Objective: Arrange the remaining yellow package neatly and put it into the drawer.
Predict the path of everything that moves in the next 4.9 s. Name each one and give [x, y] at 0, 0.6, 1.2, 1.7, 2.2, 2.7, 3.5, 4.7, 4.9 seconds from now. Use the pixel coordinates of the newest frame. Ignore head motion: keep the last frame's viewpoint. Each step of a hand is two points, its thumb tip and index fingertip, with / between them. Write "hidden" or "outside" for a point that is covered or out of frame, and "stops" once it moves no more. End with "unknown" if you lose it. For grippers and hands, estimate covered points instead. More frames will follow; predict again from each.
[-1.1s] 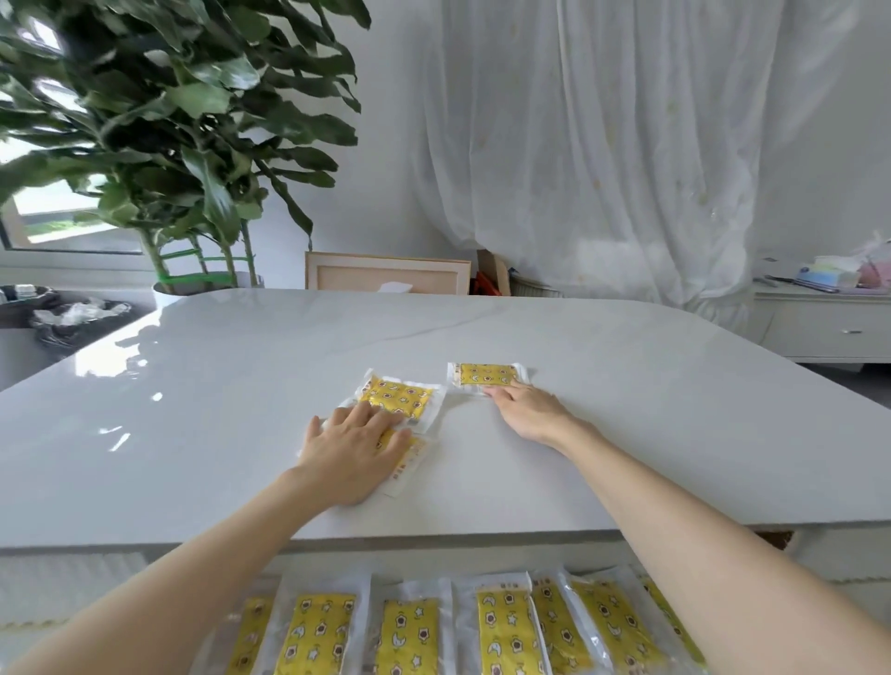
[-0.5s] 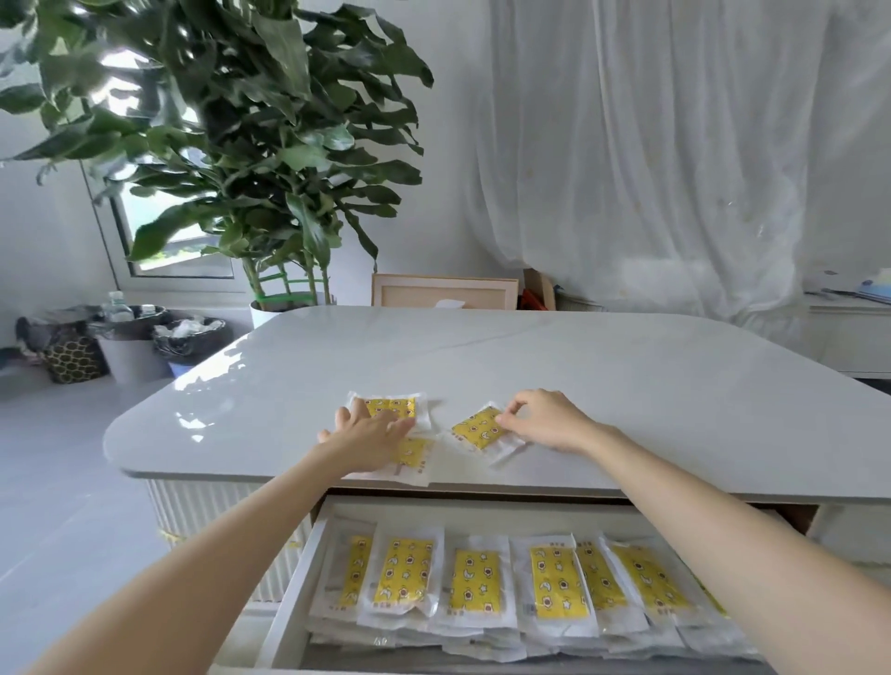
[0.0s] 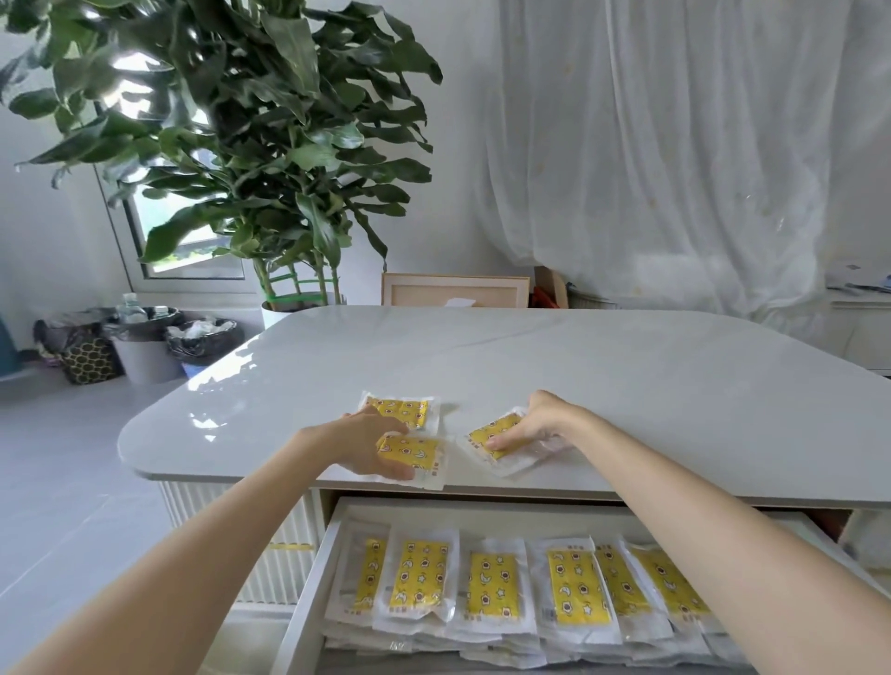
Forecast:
yellow packet in clear wrapper: [498, 437] [513, 433] [419, 457] [417, 465] [445, 459] [562, 551] [617, 585] [662, 579] [651, 575]
yellow packet in clear wrapper: [409, 452] [437, 458] hidden hidden [421, 438] [522, 561] hidden [543, 569] [544, 576]
yellow packet in clear wrapper: [398, 413] [398, 413] [411, 409] [416, 411] [387, 424] [452, 521] [429, 593] hidden hidden
left hand: [416, 473]/[409, 428] [453, 479]/[434, 428] [384, 400]/[389, 383] [412, 417]/[391, 379] [390, 430]/[370, 416] [440, 521]/[443, 502] [486, 573]/[474, 534] [538, 586]/[523, 567] [530, 580]/[510, 541]
right hand: [471, 452]/[519, 425] [513, 441]/[546, 425] [424, 449]/[448, 439] [418, 462]/[453, 447] [443, 464]/[465, 441] [572, 557]/[568, 530] [620, 584]/[613, 570] [678, 569]/[685, 557] [668, 557]/[673, 557]

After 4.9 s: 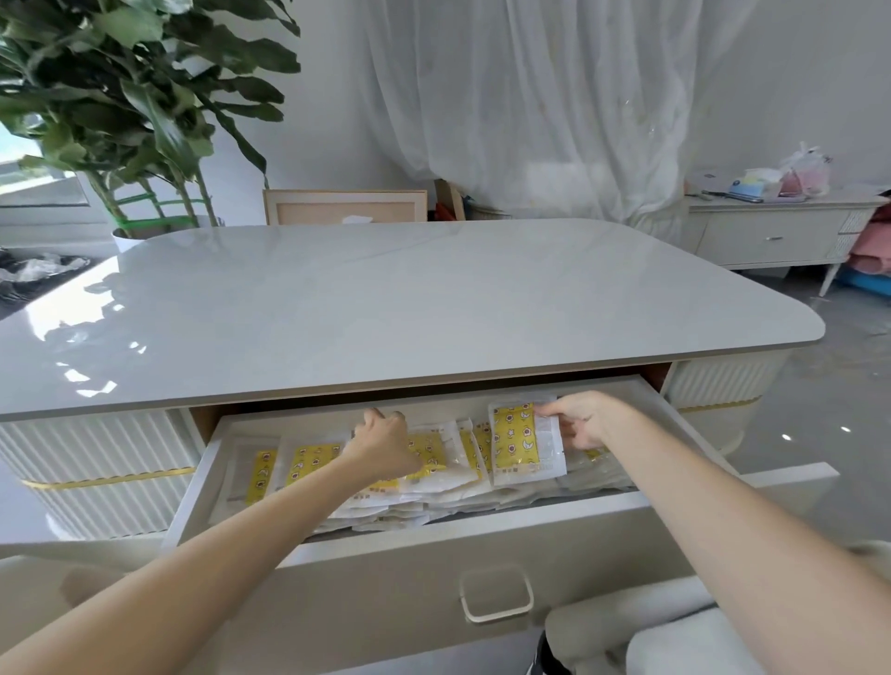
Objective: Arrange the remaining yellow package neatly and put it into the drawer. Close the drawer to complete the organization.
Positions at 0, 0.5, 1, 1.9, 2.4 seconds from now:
yellow packet in clear wrapper: [518, 438] [506, 445] [495, 450] hidden hidden
white drawer with handle: [468, 529] [468, 529] [468, 529] [462, 489] [450, 438]
left hand: [413, 459]/[398, 431] [433, 485]/[450, 441] [430, 477]/[444, 445] [360, 417]/[353, 382] [372, 425]/[346, 369]
right hand: [531, 422]/[535, 421] [508, 435]/[510, 407] [499, 451]/[482, 425] [406, 440]/[420, 404] [429, 412]/[443, 363]

